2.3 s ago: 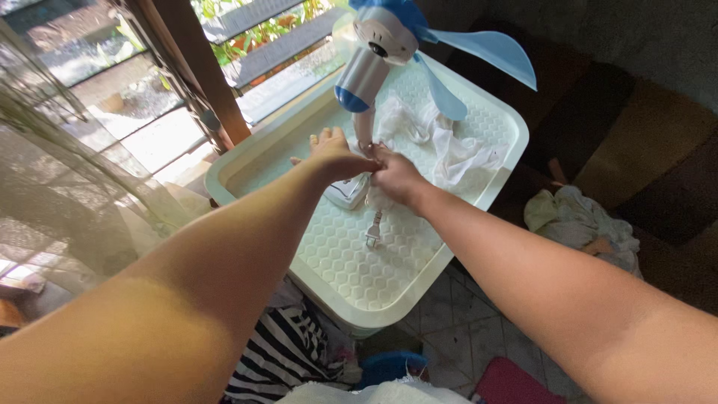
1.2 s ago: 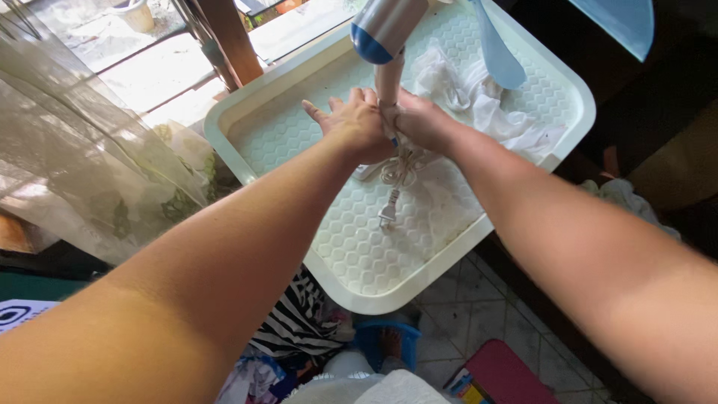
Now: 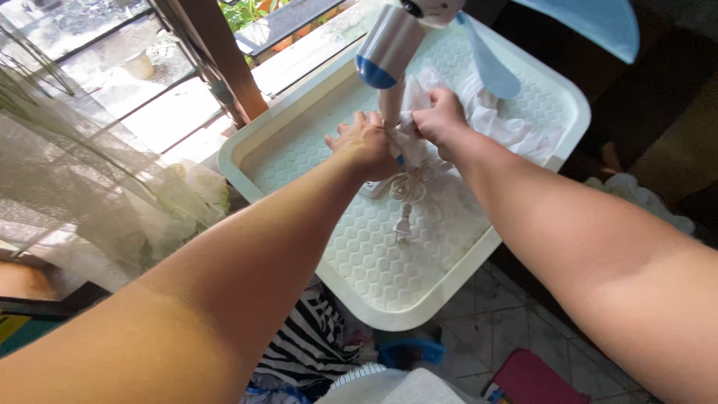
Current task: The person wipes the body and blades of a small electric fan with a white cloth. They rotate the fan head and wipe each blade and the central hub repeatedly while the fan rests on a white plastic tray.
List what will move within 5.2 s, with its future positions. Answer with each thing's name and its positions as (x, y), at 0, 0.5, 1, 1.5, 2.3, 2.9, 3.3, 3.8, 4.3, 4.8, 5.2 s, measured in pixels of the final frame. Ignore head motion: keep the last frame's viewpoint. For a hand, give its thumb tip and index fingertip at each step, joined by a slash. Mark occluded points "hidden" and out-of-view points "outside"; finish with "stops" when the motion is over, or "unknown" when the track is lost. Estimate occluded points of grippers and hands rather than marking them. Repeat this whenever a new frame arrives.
small blue and white electric fan: (394, 54) (388, 66) (374, 67) (387, 63) (388, 61) (393, 56) (387, 60) (388, 63) (392, 61) stops
white wiping cloth: (412, 121) (395, 142) (388, 147) (399, 136) (397, 140) (400, 123) (397, 133) (396, 139) (398, 140) (401, 124) (332, 103)
left hand: (391, 168)/(372, 119) (381, 174)/(367, 120) (360, 186)/(354, 118) (370, 174)/(367, 123) (380, 181)/(360, 103) (390, 146)/(355, 117) (393, 156)/(354, 123) (390, 152)/(359, 121) (393, 153)/(361, 120) (401, 134)/(384, 102) (336, 101)/(329, 91)
right hand: (405, 112)/(409, 98) (388, 172)/(384, 127) (373, 201)/(373, 130) (394, 197)/(402, 137) (380, 194)/(368, 129) (375, 190)/(408, 121) (380, 166)/(390, 125) (387, 188)/(381, 124) (383, 169)/(403, 132) (400, 123)/(399, 125) (405, 125)/(409, 114)

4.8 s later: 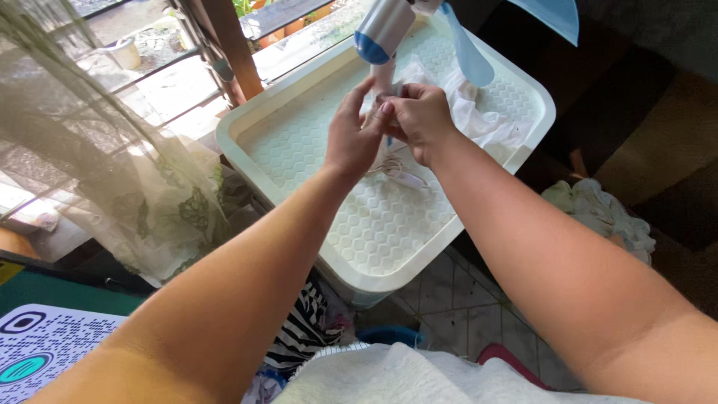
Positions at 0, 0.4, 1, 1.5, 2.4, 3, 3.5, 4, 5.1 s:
small blue and white electric fan: (386, 36) (386, 36) (380, 42) (384, 29) (366, 32) (372, 38) (362, 40) (366, 42) (367, 27)
white wiping cloth: (384, 101) (321, 77) (367, 115) (358, 102) (350, 103) (358, 106) (349, 116) (353, 114) (357, 101)
left hand: (384, 109)/(369, 80) (324, 76)/(319, 67) (364, 117)/(356, 100) (354, 132)/(353, 130) (360, 125)/(350, 112) (360, 102)/(349, 94) (345, 94)/(336, 108) (345, 98)/(328, 86) (371, 128)/(357, 100)
right hand: (383, 100)/(382, 102) (388, 104)/(392, 95) (376, 156)/(374, 114) (390, 145)/(381, 118) (379, 145)/(379, 118) (378, 133)/(383, 108) (372, 134)/(377, 110) (377, 135)/(376, 112) (378, 141)/(381, 107)

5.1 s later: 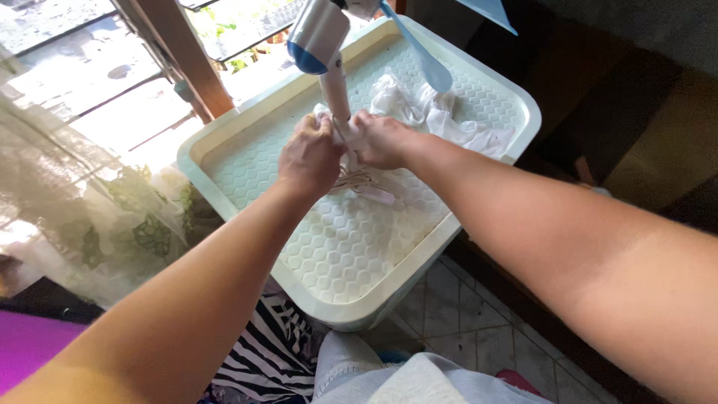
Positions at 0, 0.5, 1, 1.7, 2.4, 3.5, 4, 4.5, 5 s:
small blue and white electric fan: (325, 43) (335, 42) (361, 50) (377, 66) (376, 73) (374, 74) (374, 61) (371, 51) (368, 38)
white wiping cloth: (328, 119) (328, 127) (345, 128) (352, 112) (350, 116) (351, 94) (356, 86) (336, 116) (350, 107)
left hand: (343, 146)/(329, 118) (337, 151)/(331, 115) (358, 152)/(351, 122) (371, 172)/(354, 108) (369, 204)/(355, 124) (350, 110)/(355, 98) (358, 110)/(359, 82) (362, 161)/(352, 116) (367, 147)/(342, 86)
right hand: (355, 159)/(357, 123) (354, 165)/(359, 114) (376, 160)/(376, 127) (364, 155)/(386, 105) (370, 162)/(388, 104) (367, 161)/(386, 102) (368, 163)/(387, 105) (362, 163)/(387, 106) (361, 161)/(402, 107)

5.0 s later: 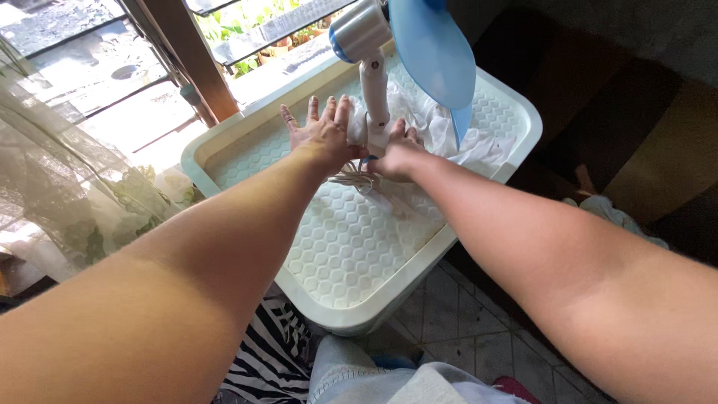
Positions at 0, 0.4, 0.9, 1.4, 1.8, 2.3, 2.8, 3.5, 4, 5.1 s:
white wiping cloth: (353, 117) (348, 117) (355, 114) (358, 117) (355, 125) (349, 119) (359, 118) (362, 116) (362, 117) (410, 166)
left hand: (371, 156)/(345, 95) (353, 134)/(357, 113) (354, 131)/(347, 103) (355, 142)/(355, 107) (355, 157)/(350, 117) (354, 150)/(358, 117) (368, 134)/(356, 105) (358, 132)/(360, 109) (382, 143)/(363, 98) (363, 113)/(354, 91)
right hand: (364, 170)/(405, 115) (363, 158)/(400, 102) (388, 186)/(385, 133) (389, 183)/(384, 127) (395, 176)/(390, 136) (398, 178)/(392, 144) (402, 180)/(391, 142) (403, 180)/(395, 144) (404, 182)/(395, 137) (414, 126)/(410, 131)

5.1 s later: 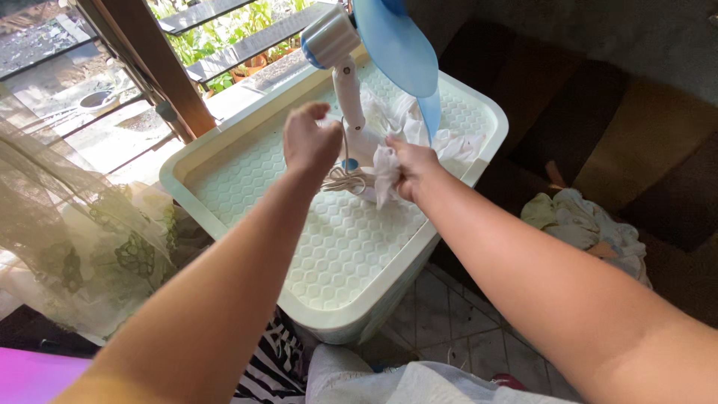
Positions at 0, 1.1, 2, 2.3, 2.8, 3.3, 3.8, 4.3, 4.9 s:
white wiping cloth: (386, 173) (365, 153) (360, 148) (361, 160) (359, 152) (363, 145) stops
left hand: (337, 123)/(327, 103) (357, 140)/(335, 114) (356, 161)/(335, 120) stops
right hand: (387, 134)/(383, 140) (368, 150)/(375, 130) (350, 166)/(361, 127) (350, 185)/(372, 137) (346, 178)/(369, 129) (354, 165)/(360, 138) (368, 175)/(382, 131) (368, 186)/(379, 136) (370, 170)/(374, 124)

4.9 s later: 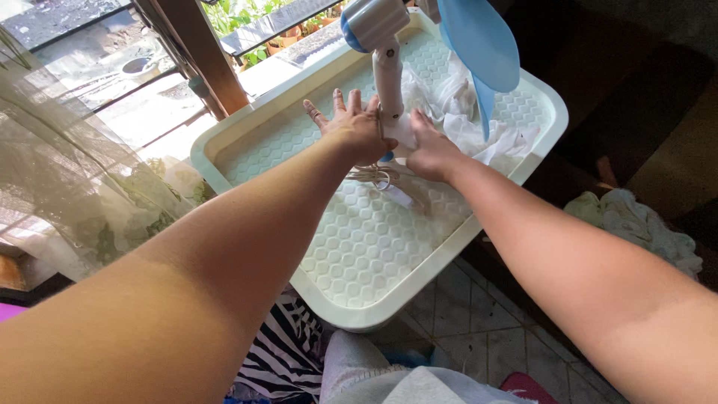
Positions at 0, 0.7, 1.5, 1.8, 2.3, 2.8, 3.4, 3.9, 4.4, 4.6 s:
small blue and white electric fan: (384, 36) (396, 32) outside outside (382, 1) (393, 14) (397, 9) outside (394, 0) (395, 9)
white wiping cloth: (405, 132) outside (430, 24) outside outside outside outside outside outside outside
left hand: (394, 147)/(375, 96) (425, 102)/(357, 43) outside outside outside/(362, 26) outside/(361, 10) outside/(368, 9) outside/(366, 5) outside/(367, 32) outside/(366, 46)
right hand: (407, 156)/(415, 105) outside outside outside (386, 17)/outside (397, 23)/outside (437, 63)/outside (430, 39)/outside (410, 9)/outside outside

